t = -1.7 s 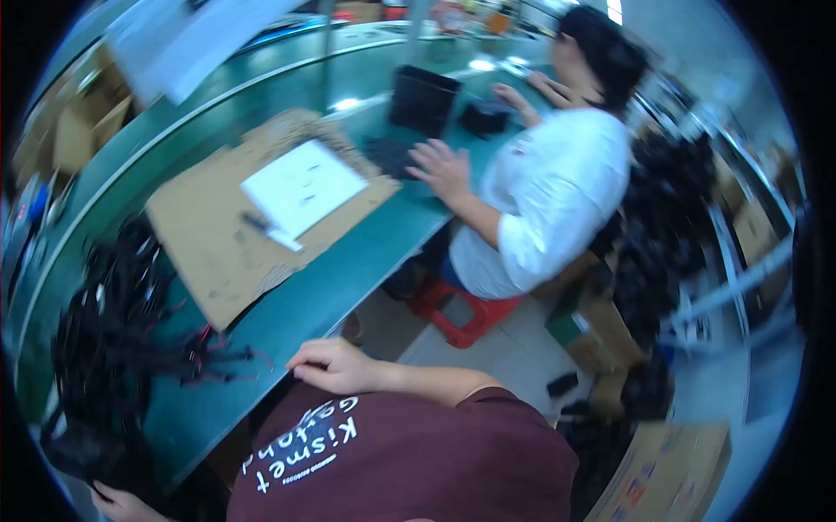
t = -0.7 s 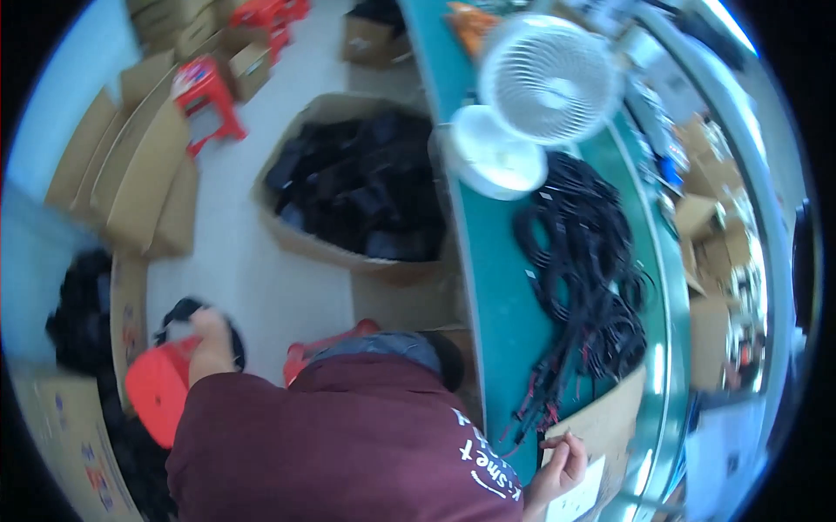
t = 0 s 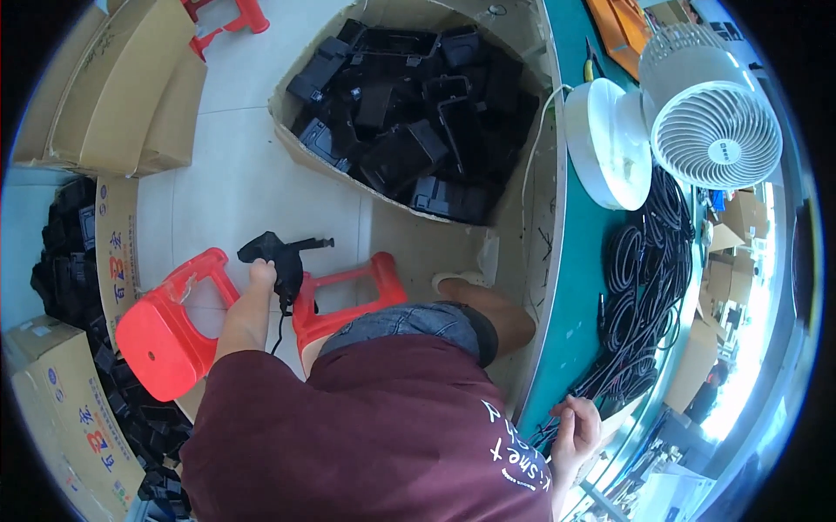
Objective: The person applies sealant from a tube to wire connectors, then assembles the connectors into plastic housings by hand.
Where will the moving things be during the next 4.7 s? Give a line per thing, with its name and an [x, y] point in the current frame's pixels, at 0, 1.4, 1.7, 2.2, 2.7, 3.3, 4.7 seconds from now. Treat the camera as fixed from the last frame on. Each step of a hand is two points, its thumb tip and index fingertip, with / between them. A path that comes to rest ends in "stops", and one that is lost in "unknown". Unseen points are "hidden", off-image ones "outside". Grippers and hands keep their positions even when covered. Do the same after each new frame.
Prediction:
black pouch with strap: [277, 261] [148, 323] [153, 313] hidden hidden hidden hidden
stained cardboard sheet: [571, 458] [571, 458] [571, 458] [571, 458] [571, 458] [571, 458] [561, 481]
left hand: [269, 259]/[265, 264] [187, 340]/[183, 326] [189, 333]/[188, 320] [232, 275]/[234, 262] [396, 252]/[399, 239] [494, 318]/[491, 306] [572, 443]/[576, 436]
right hand: [569, 407]/[571, 401] [470, 439]/[475, 427] [484, 442]/[487, 434] [471, 451]/[474, 444] [392, 435]/[389, 431] [374, 439]/[373, 427] [542, 481]/[560, 484]

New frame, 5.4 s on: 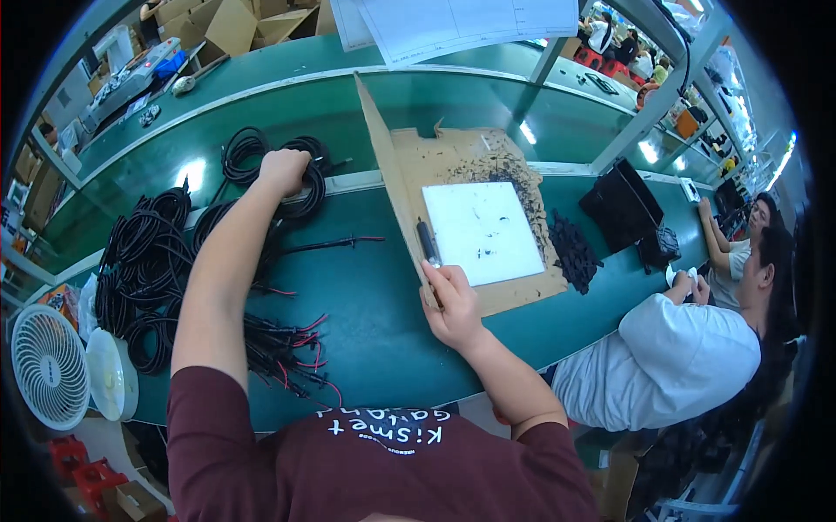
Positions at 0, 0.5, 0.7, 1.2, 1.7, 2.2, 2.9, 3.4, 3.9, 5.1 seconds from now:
stained cardboard sheet: [455, 215] [437, 218] [427, 222] [427, 226] [424, 234] stops
coiled black cable: [298, 180] [126, 250] [106, 251] [142, 224] [142, 224] hidden hidden hidden hidden hidden
coiled black cable: [246, 154] [246, 154] [246, 154] [246, 154] [257, 152] [142, 211] hidden hidden hidden hidden
pair of black cable coils: [225, 228] [225, 228] [225, 228] [225, 228] [225, 228] [225, 228] [123, 206] [145, 205] hidden hidden
black cable with red wire end: hidden hidden hidden hidden hidden hidden hidden hidden [170, 207] [401, 320]
left hand: [293, 178]/[300, 167] [116, 243]/[111, 210] [88, 248]/[82, 225] [100, 228]/[90, 197] [268, 170]/[252, 166] [155, 192]/[137, 170] [106, 206]/[81, 207] [157, 224]/[153, 207] [184, 233]/[183, 232] [307, 396]/[283, 367]
right hand: [429, 290]/[427, 262] [413, 311]/[403, 278] [408, 320]/[394, 293] [400, 333]/[386, 312] [400, 344]/[382, 319] [398, 339]/[378, 317] [398, 336]/[377, 319] [396, 343]/[374, 326] [375, 349]/[364, 328] [461, 241]/[444, 247]

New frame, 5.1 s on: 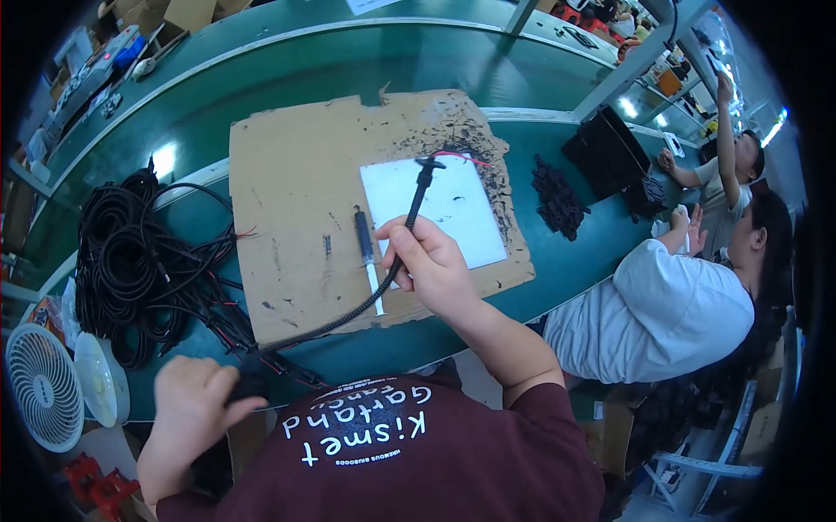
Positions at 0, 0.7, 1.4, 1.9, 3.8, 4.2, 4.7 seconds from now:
black cable with red wire end: [333, 326] [360, 287] [362, 307] [374, 307] [261, 212] [308, 244] [312, 254]
left hand: [257, 405]/[228, 382] [355, 276]/[366, 278] [361, 324]/[353, 316] [363, 317]/[361, 309] [260, 223]/[250, 227] [296, 257]/[288, 251] [305, 269]/[297, 259]
right hand: [394, 231]/[377, 238] [354, 305]/[350, 311] [408, 292]/[407, 274] [438, 292]/[436, 272] [350, 341]/[343, 328] [412, 270]/[412, 262] [543, 157]/[547, 157]

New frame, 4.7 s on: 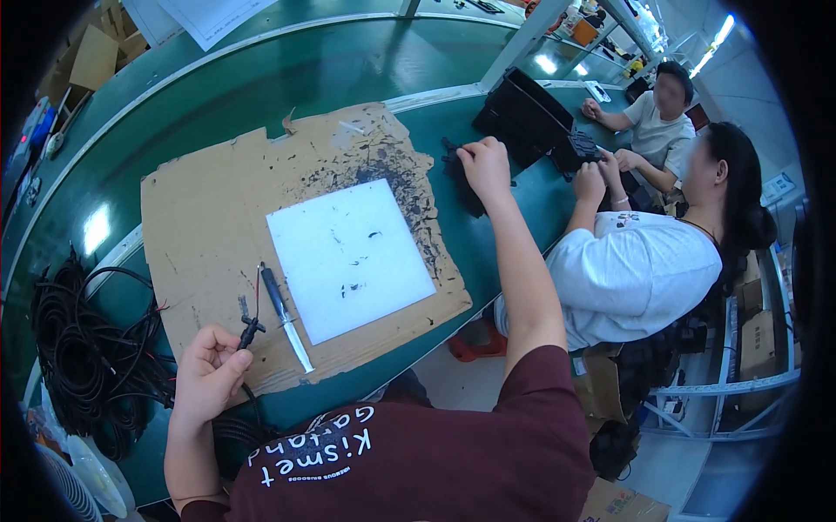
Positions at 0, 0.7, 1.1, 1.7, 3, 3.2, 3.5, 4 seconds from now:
black cable with red wire end: [247, 337] [255, 345] [275, 322] [276, 319] [208, 302] [239, 333] [268, 372] [269, 370]
small black plastic housing: hidden hidden hidden hidden [334, 295] [349, 307] [309, 310] [287, 309]
left hand: [246, 354]/[235, 346] [253, 361]/[247, 350] [277, 342]/[274, 332] [283, 335]/[284, 321] [206, 311]/[209, 306] [232, 347]/[234, 334] [260, 384]/[262, 371] [263, 384]/[264, 374]
right hand: [460, 152]/[466, 151] [463, 136]/[465, 135] [468, 155]/[471, 146] [457, 155]/[464, 147] [329, 299]/[333, 287] [349, 305]/[351, 292] [327, 308]/[319, 294] [314, 309]/[300, 292]

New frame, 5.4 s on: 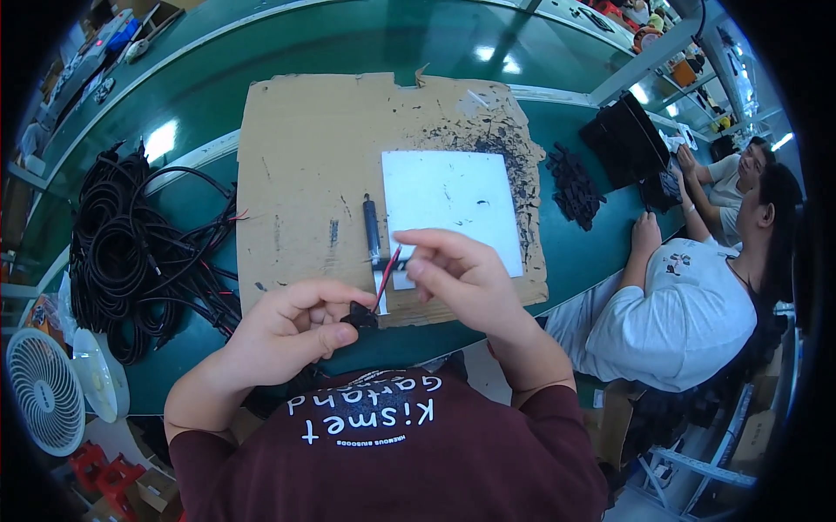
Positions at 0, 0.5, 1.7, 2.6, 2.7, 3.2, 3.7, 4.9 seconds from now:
black cable with red wire end: [359, 317] [350, 318] [373, 332] stops
small black plastic housing: [389, 264] [415, 240] [391, 276] [411, 253] [411, 257] [398, 267] [403, 263] [380, 286]
left hand: [351, 332]/[369, 296] [348, 330]/[364, 297] [369, 336]/[394, 325] stops
right hand: [422, 259]/[408, 229] [433, 265]/[418, 233] [432, 281]/[421, 258] [444, 270]/[434, 246] [447, 270]/[436, 252] [432, 283]/[421, 271] [433, 287]/[428, 271] [419, 294]/[414, 285]

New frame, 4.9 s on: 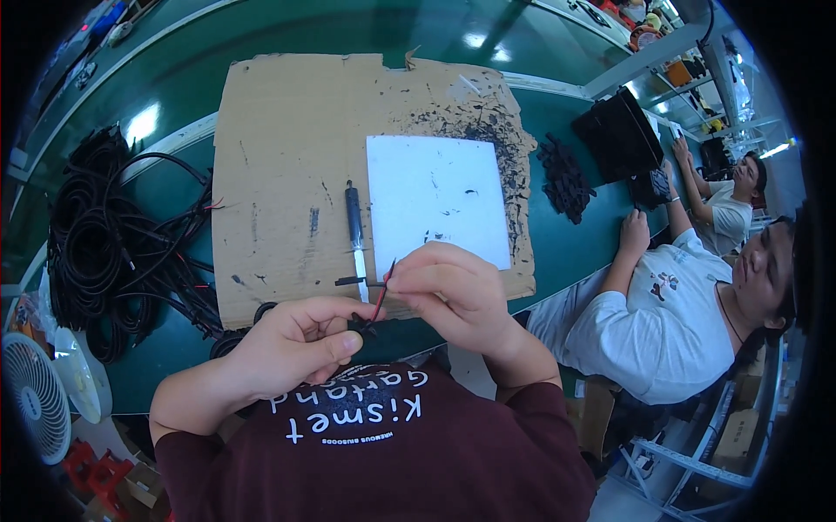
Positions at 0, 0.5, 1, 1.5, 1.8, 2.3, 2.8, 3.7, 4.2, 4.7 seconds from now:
black cable with red wire end: [359, 325] [346, 323] [332, 327] [330, 350] [331, 347] [321, 324] [330, 296] [337, 336] [339, 322] [334, 292]
small black plastic housing: [362, 282] [340, 296] [320, 306] [313, 347] [314, 345] [307, 310] [327, 266] [346, 348] [333, 329] [327, 266]
left hand: [357, 338]/[378, 315] [344, 343]/[336, 254] [328, 347]/[331, 299] [328, 365]/[313, 331] [325, 362]/[327, 328] [323, 347]/[311, 290] [329, 315]/[325, 316] [329, 348]/[335, 339] [321, 326]/[323, 316] [332, 310]/[335, 298]
right hand: [404, 291]/[399, 282] [380, 321]/[371, 313] [371, 326]/[357, 321] [369, 352]/[354, 354] [363, 347]/[356, 337] [348, 338]/[342, 323] [356, 305]/[356, 286] [370, 327]/[368, 319] [372, 330]/[373, 318] [360, 302]/[364, 281]

